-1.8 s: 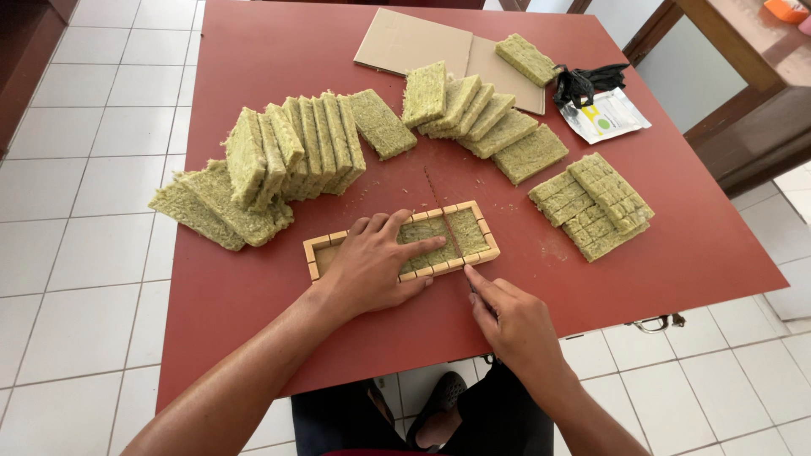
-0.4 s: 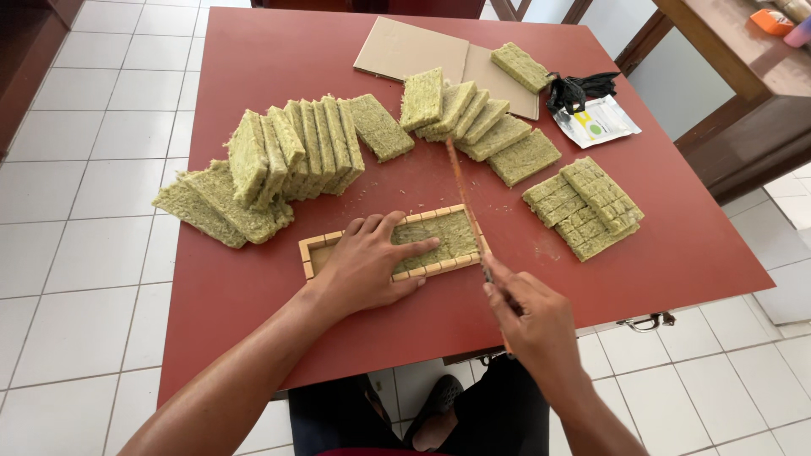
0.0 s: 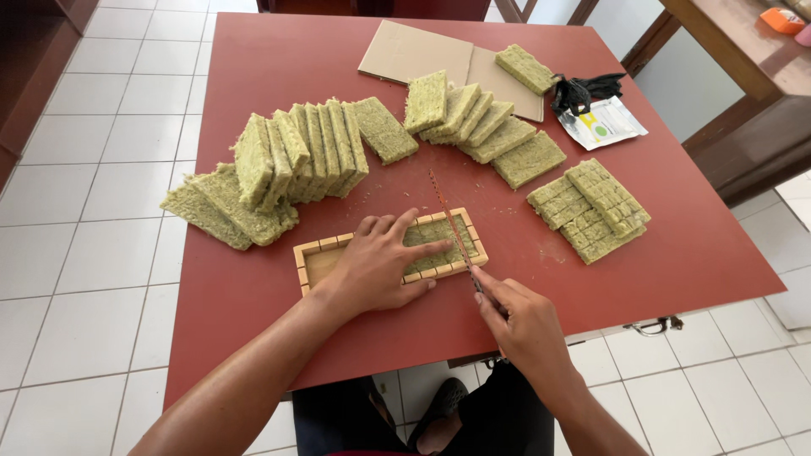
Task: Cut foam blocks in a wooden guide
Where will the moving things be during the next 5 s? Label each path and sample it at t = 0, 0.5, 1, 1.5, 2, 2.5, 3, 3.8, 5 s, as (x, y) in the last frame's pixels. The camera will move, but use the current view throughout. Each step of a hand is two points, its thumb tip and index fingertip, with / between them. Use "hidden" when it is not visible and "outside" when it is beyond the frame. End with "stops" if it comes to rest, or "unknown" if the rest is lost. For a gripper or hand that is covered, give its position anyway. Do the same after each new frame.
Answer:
orange hacksaw blade: (461, 248) (461, 250) (463, 255) (464, 258) (479, 244) (532, 241) (485, 287) (470, 300) (462, 298)
slotted wooden cutting guide: (390, 252) (390, 252) (390, 252) (390, 252) (393, 254) (435, 261) (445, 257) stops
green foam slab: (424, 244) (424, 245) (424, 245) (424, 245) (428, 248) (463, 282) stops
left hand: (437, 281)/(453, 246) (434, 280)/(452, 246) (435, 280)/(450, 244) (435, 279)/(451, 244) (436, 284)/(457, 242) (408, 282)/(482, 230) (424, 294)/(435, 202) (427, 284)/(427, 202) (435, 290)/(449, 232)
right hand: (479, 297)/(473, 263) (481, 299)/(473, 268) (482, 309)/(475, 277) (483, 311)/(477, 280) (488, 301)/(489, 264) (545, 286)/(543, 271) (511, 343)/(506, 312) (500, 358)/(492, 324) (504, 362)/(491, 332)

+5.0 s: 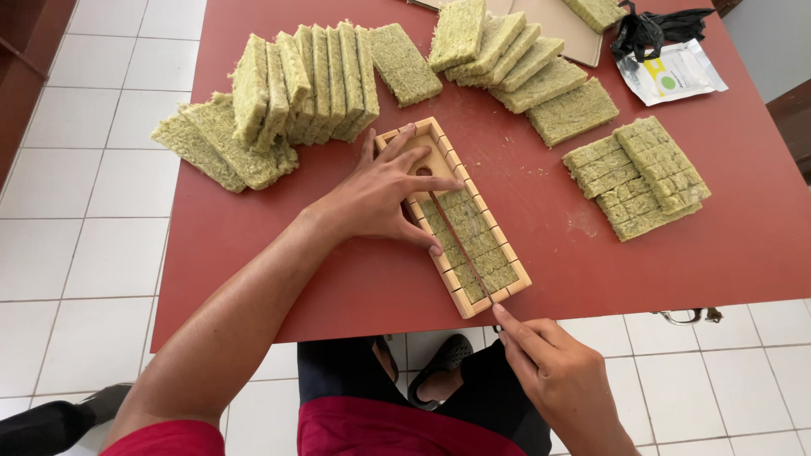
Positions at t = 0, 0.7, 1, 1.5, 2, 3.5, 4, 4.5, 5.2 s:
orange hacksaw blade: (470, 263) (475, 269) (474, 267) (479, 269) (483, 275) (501, 261) stops
left hand: (441, 252)/(464, 189) (443, 258)/(463, 189) (443, 256)/(462, 189) (444, 254)/(462, 187) (445, 253)/(462, 188) (436, 256)/(450, 227) stops
right hand: (508, 337)/(497, 304) (514, 342)/(502, 312) (512, 340)/(502, 311) (518, 345)/(508, 315) (524, 349)/(512, 319) (529, 313)/(518, 285) (525, 317)/(517, 288) (529, 315)/(515, 285) (539, 326)/(521, 289)

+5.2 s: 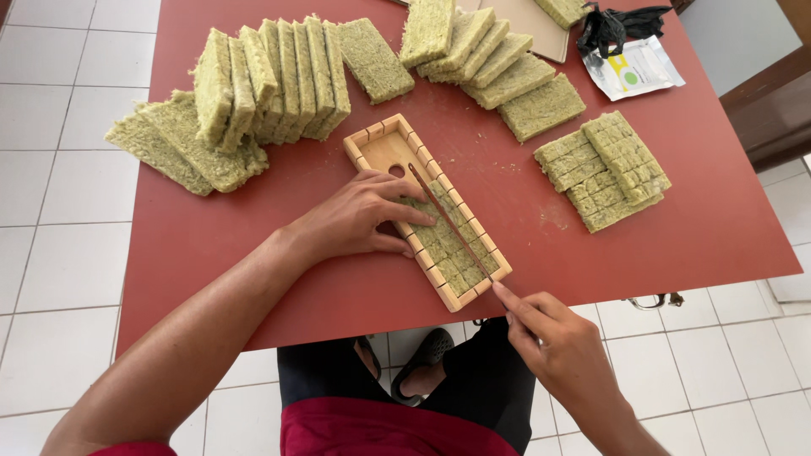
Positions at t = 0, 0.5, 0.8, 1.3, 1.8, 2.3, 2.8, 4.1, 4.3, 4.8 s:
orange hacksaw blade: (474, 258) (478, 262) (481, 263) (482, 259) (486, 262) (606, 202) (506, 178) (628, 215) (758, 240) outside
slotted wooden cutting guide: (426, 212) (426, 212) (426, 212) (426, 212) (426, 212) (426, 212) (423, 206) (440, 226) stops
green foam slab: (447, 241) (447, 241) (447, 241) (447, 241) (447, 241) (447, 241) (439, 223) (562, 147) (625, 151) (577, 81)
left hand: (410, 252)/(431, 226) (409, 252)/(432, 226) (409, 248)/(431, 224) (407, 244)/(430, 221) (409, 244)/(431, 220) (424, 204)/(428, 171) (419, 176)/(395, 185) (503, 90)/(484, 90) (592, 106)/(563, 103) (531, 33)/(509, 36)
right hand: (514, 319)/(496, 284) (513, 319)/(497, 287) (514, 323)/(500, 290) (518, 319)/(504, 285) (521, 318)/(508, 285) (591, 279)/(592, 267) (451, 277)/(507, 204) (595, 252)/(580, 225) (658, 282)/(643, 253) (742, 251)/(727, 232)

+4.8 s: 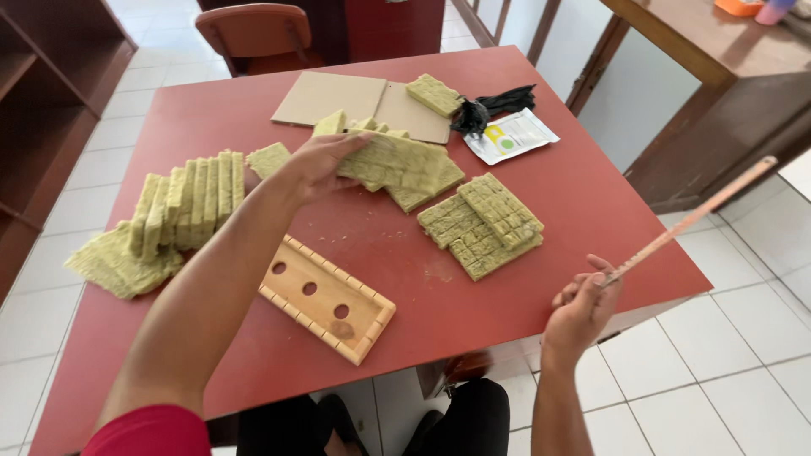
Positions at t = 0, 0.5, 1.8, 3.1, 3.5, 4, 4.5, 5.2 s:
orange hacksaw blade: (672, 233) (673, 237) (550, 177) (316, 67) (319, 154) (323, 241) (328, 241) (352, 212)
slotted wooden cutting guide: (314, 294) (314, 294) (283, 270) (269, 275) (295, 274) (307, 274) (302, 267) (302, 267)
green foam slab: (393, 162) (495, 188) (459, 204) stops
green foam slab: (238, 184) (238, 184) (238, 184) (285, 135) (311, 250) (317, 271) (317, 272) (302, 259)
left hand: (371, 133)/(369, 137) (477, 164)/(470, 164) (325, 297)/(293, 223) (279, 275)/(264, 226) (283, 325)/(272, 241) (278, 317)/(285, 246) (284, 319)/(297, 253) (286, 315)/(283, 259)
right hand: (602, 273)/(591, 258) (592, 275)/(590, 260) (532, 233)/(540, 221) (323, 139)/(335, 120) (348, 229)/(348, 215) (352, 266)/(354, 248) (362, 258)/(362, 248) (374, 234)/(375, 225)

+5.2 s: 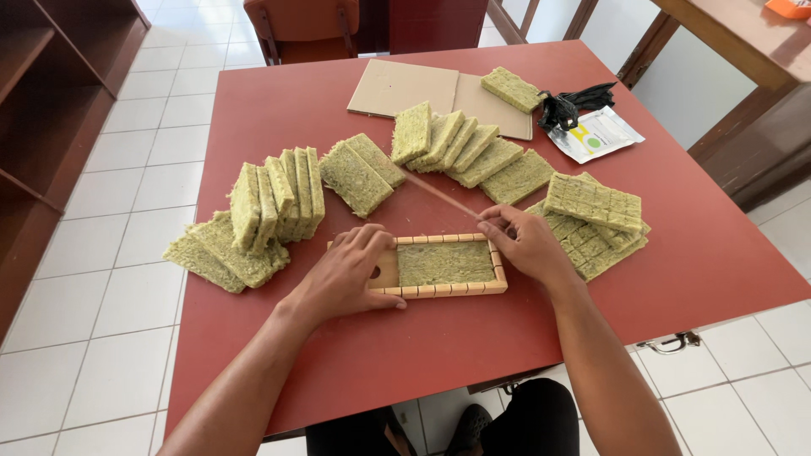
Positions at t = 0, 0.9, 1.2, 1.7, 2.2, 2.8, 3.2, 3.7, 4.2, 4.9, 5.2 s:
orange hacksaw blade: (456, 205) (438, 264) (442, 285) (441, 282) (441, 285) (439, 286) (437, 285) (437, 286) (436, 276) (451, 276) (451, 281)
left hand: (397, 309)/(392, 252) (399, 300)/(390, 239) (412, 299)/(408, 237) (415, 297)/(417, 252) (414, 298)/(417, 253) (412, 297)/(417, 255) (410, 298)/(417, 256) (410, 295)/(418, 255) (409, 303)/(412, 256) (420, 299)/(426, 256) (421, 298)/(425, 257)
right hand: (482, 229)/(479, 220) (468, 309)/(460, 298) (462, 325)/(452, 287) (462, 320)/(449, 285) (458, 320)/(446, 286) (457, 327)/(443, 294) (450, 320)/(439, 288) (449, 321)/(440, 289) (449, 317)/(439, 288) (465, 315)/(454, 289) (467, 317)/(454, 291)

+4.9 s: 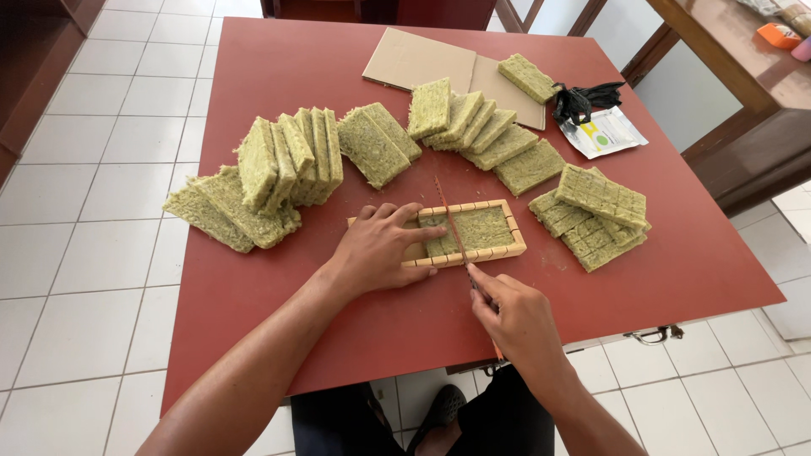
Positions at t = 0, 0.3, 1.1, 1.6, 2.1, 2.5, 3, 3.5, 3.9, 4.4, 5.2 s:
orange hacksaw blade: (464, 256) (463, 260) (465, 271) (465, 274) (479, 251) (469, 254) (465, 260) (467, 269) (468, 271) (469, 266) (475, 258)
slotted wooden cutting guide: (437, 237) (437, 237) (437, 237) (437, 237) (427, 243) (426, 242) (426, 242) (426, 242) (426, 242) (426, 242) (416, 246)
green foam slab: (466, 232) (466, 232) (466, 232) (466, 232) (457, 239) stops
right hand: (475, 294)/(466, 269) (476, 297)/(465, 270) (476, 306)/(468, 277) (476, 312)/(469, 279) (482, 288)/(480, 264) (478, 291)/(473, 266) (473, 296)/(466, 268) (476, 306)/(467, 278) (479, 308)/(470, 276) (481, 300)/(471, 278) (485, 290)/(476, 268)

